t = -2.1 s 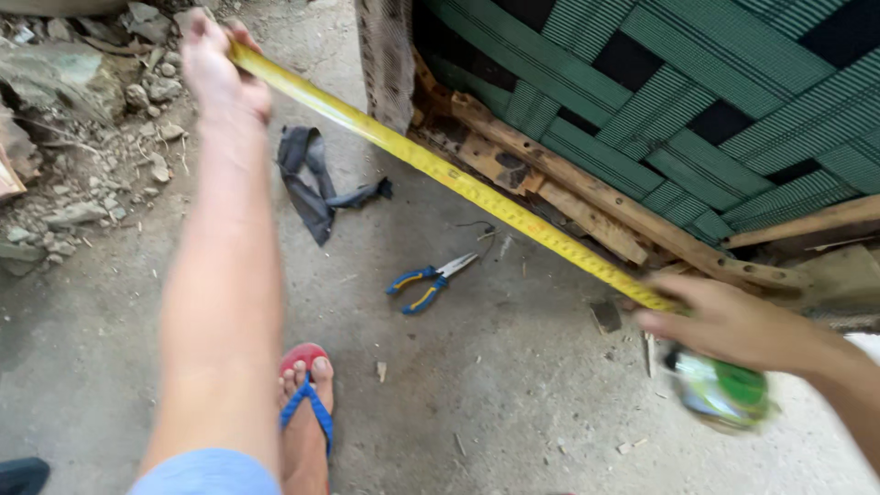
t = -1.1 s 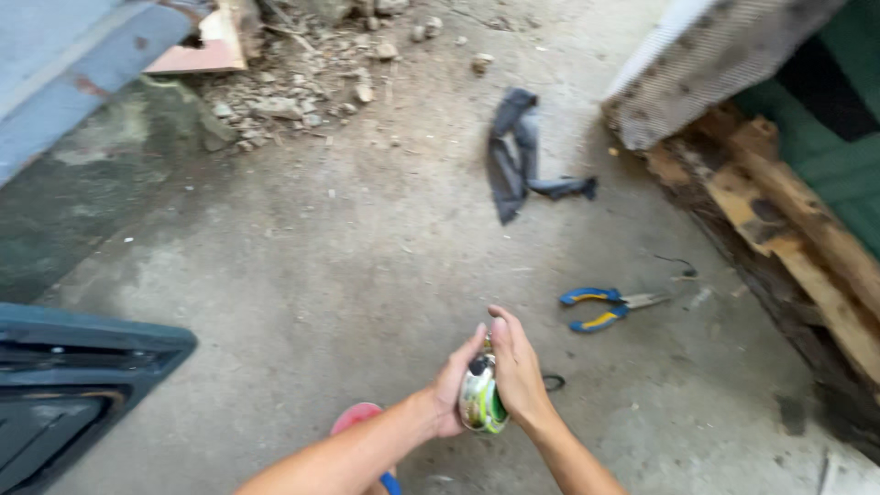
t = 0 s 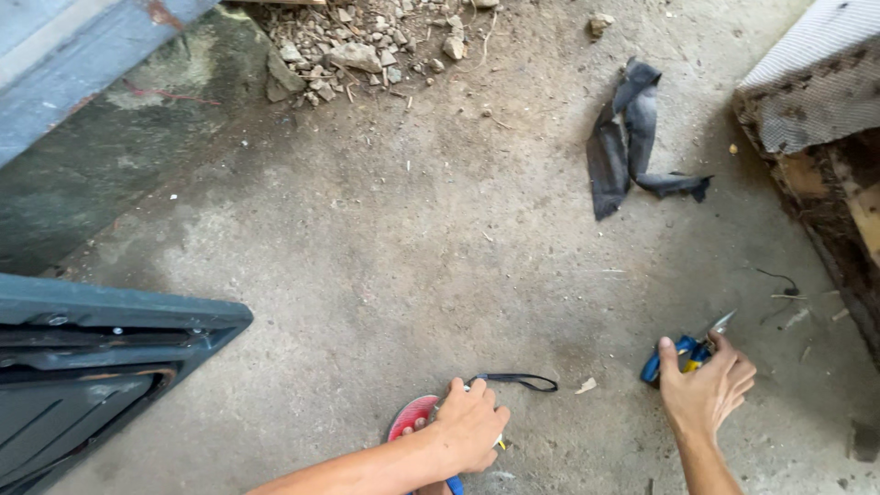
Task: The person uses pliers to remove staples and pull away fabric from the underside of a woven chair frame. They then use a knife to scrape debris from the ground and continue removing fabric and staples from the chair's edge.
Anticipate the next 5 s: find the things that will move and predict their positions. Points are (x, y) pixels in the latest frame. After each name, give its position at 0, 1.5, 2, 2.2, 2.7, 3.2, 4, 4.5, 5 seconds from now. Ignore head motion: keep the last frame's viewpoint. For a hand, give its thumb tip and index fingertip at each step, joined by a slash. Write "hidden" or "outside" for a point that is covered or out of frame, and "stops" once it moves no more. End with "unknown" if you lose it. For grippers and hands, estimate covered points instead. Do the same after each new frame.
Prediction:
tape measure: (478, 424) (494, 421) (494, 421) (495, 420) (496, 420) (495, 419) (500, 423) (507, 420) (502, 416)
blue and yellow needle-nose pliers: (694, 349) (382, 160) (398, 199) (405, 168) (407, 156) (411, 143) (413, 139) (414, 137) (431, 174)
left hand: (486, 455)/(489, 421) (507, 423)/(502, 401) (506, 425)/(501, 403) (506, 424)/(502, 403) (506, 426)/(500, 407) (505, 424)/(501, 407) (501, 424)/(500, 406) (510, 421)/(505, 403) (509, 417)/(505, 399)
right hand: (663, 348)/(718, 336) (416, 189)/(402, 157) (432, 222)/(414, 186) (441, 193)/(428, 157) (439, 182)/(429, 147) (438, 172)/(430, 138) (430, 160)/(424, 145) (439, 161)/(427, 142) (460, 192)/(449, 167)

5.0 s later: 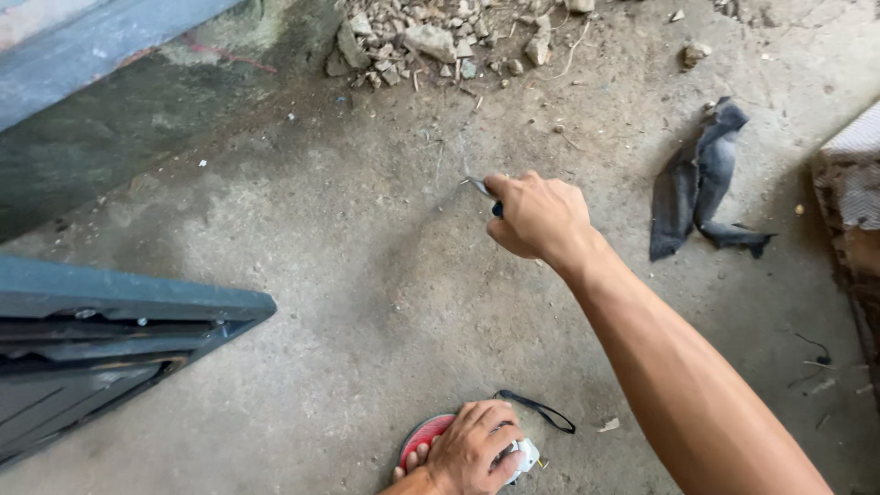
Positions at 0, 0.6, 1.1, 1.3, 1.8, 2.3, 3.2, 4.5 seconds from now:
blue and yellow needle-nose pliers: (492, 199) (545, 173) (540, 194) (551, 184) (556, 155) (585, 151) (603, 155) (484, 236)
right hand: (508, 215)/(497, 183) (550, 188)/(538, 146) (538, 216)/(537, 174) (550, 200)/(552, 155) (569, 172)/(557, 132) (586, 166)/(583, 122) (601, 177)/(600, 133) (488, 252)/(479, 204)

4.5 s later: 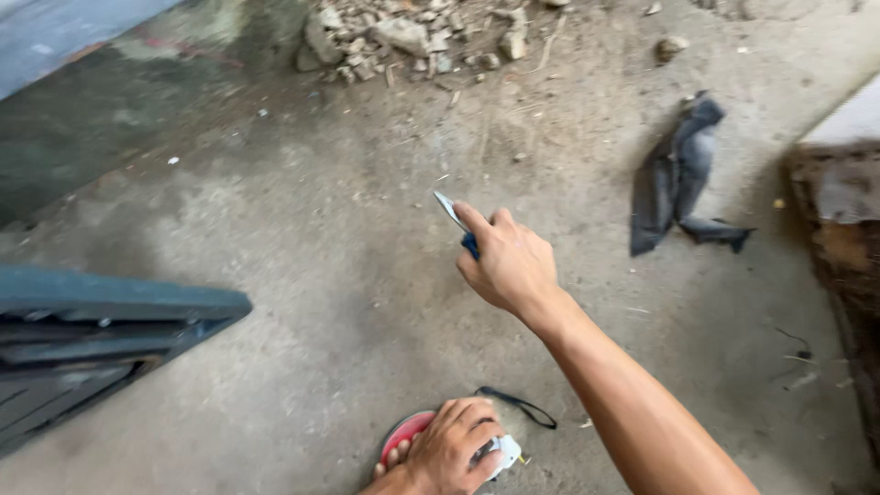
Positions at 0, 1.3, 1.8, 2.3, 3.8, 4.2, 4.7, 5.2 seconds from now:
tape measure: (498, 451) (495, 451) (490, 451) (492, 452) (495, 452) (482, 424) (720, 468) (808, 425)
blue and yellow needle-nose pliers: (465, 234) (646, 220) (386, 192) (400, 203) (598, 330) (555, 256) (526, 266) (526, 266)
left hand: (500, 456)/(497, 433) (499, 454)/(498, 432) (502, 453)/(500, 425) (504, 453)/(502, 428) (489, 454)/(499, 419) (461, 388)/(478, 379) (525, 349)/(582, 302) (567, 305)/(644, 240)
right hand: (469, 250)/(460, 201) (627, 221)/(654, 196) (379, 211)/(387, 165) (401, 221)/(397, 175) (567, 337)/(598, 309) (542, 275)/(585, 246) outside outside

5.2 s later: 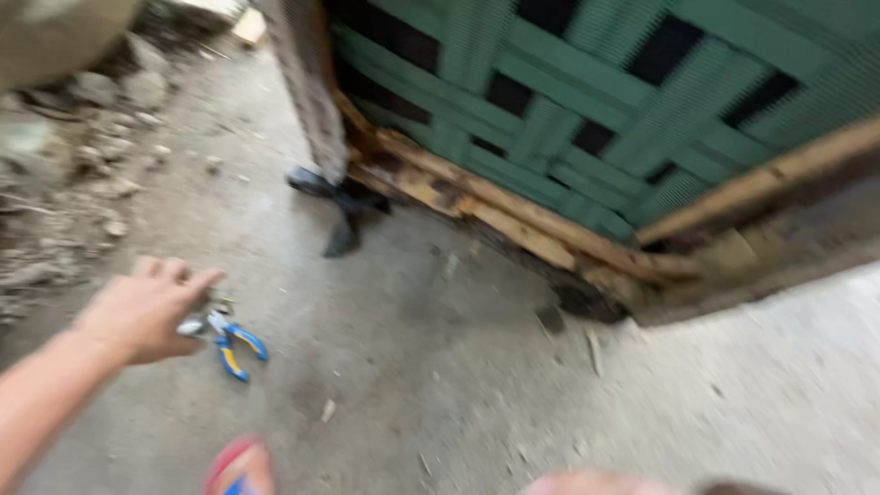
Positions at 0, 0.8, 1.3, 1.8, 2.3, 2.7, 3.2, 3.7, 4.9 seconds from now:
tape measure: (199, 316) (114, 391) (13, 393) hidden hidden hidden hidden (0, 371) (0, 371)
blue and yellow needle-nose pliers: (230, 337) (230, 337) (230, 337) (374, 269) (386, 235) (395, 284) (349, 261) (393, 223) (320, 160)
grey woven upholstery fabric: (300, 83) (300, 83) (300, 83) (300, 83) (300, 83) (315, 55) (292, 50) (314, 55) (316, 57)
left hand: (196, 349)/(222, 275) (168, 410)/(162, 367) (81, 416)/(30, 387) (209, 281)/(198, 255) (307, 186)/(314, 152) (346, 156)/(331, 147) (307, 144)/(292, 152) (357, 178)/(354, 162) (342, 175)/(346, 165)
right hand: outside/(456, 435) (439, 367)/(436, 340) (230, 369)/(201, 335) (377, 255)/(365, 257) (377, 251)/(379, 223) (389, 302)/(390, 270) (345, 283)/(345, 252) (383, 243)/(390, 209) (320, 177)/(306, 152)

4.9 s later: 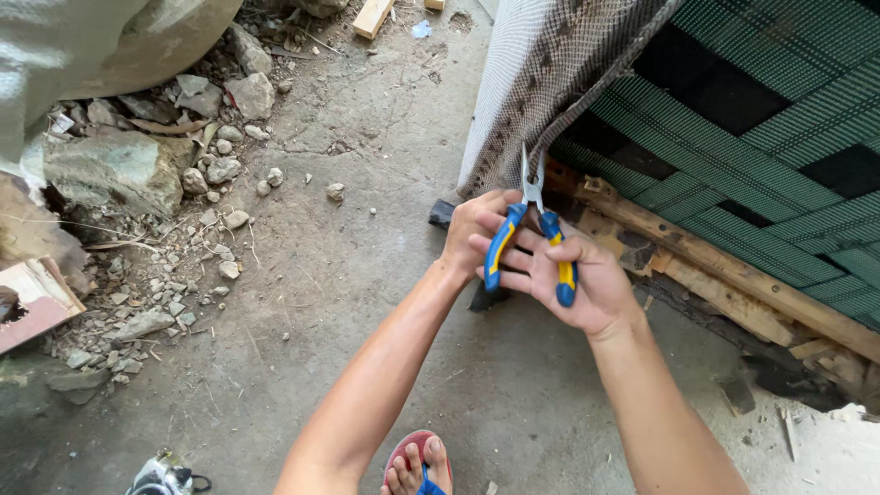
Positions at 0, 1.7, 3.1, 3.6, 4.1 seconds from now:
blue and yellow needle-nose pliers: (531, 220) (674, 111) hidden (632, 189) (535, 337)
grey woven upholstery fabric: (550, 89) (544, 42) (533, 57) (545, 103) (504, 142)
left hand: (514, 218)/(517, 205) (506, 90)/(501, 83) (527, 60)/(554, 78) (548, 113)/(530, 95) (494, 216)/(470, 212)
right hand: (551, 254)/(506, 206) (627, 130)/(666, 80) unknown

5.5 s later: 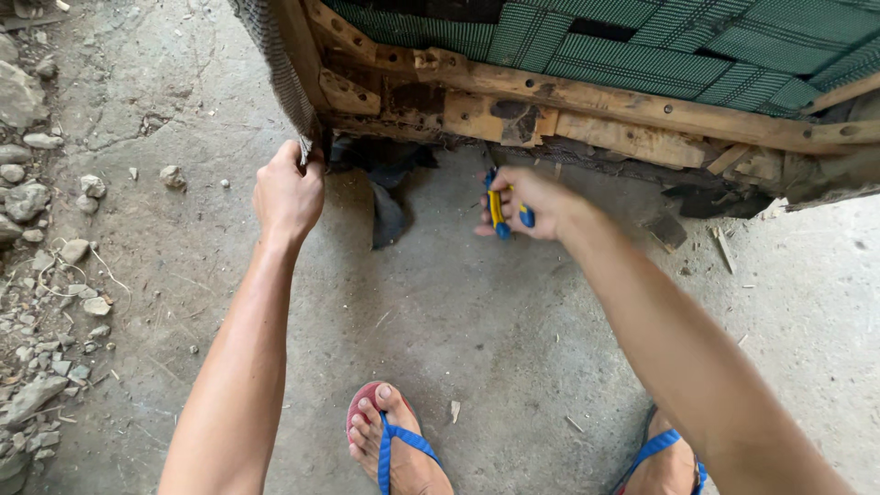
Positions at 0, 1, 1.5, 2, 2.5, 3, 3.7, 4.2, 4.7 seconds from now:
blue and yellow needle-nose pliers: (498, 190) (590, 189) (562, 199) (527, 201) (579, 219) (600, 213) (586, 215) (594, 206) (600, 224)
dark grey cloth strip: (385, 186) (380, 166) (396, 183) stops
left hand: (317, 152)/(307, 160) (403, 209)/(390, 218) (417, 231)/(396, 233) (501, 210)/(479, 208) (533, 162)/(518, 179) (551, 158)/(545, 172) (571, 168)/(572, 185) (582, 180)/(570, 200) (589, 185)/(580, 199)
right hand: (493, 190)/(482, 186) (584, 206)/(579, 202) (557, 199)/(546, 205) (517, 216)/(529, 203) (568, 219)/(563, 213) (591, 214)/(580, 211) (611, 196)/(571, 216) (589, 228)/(591, 225) (594, 216)/(590, 224)

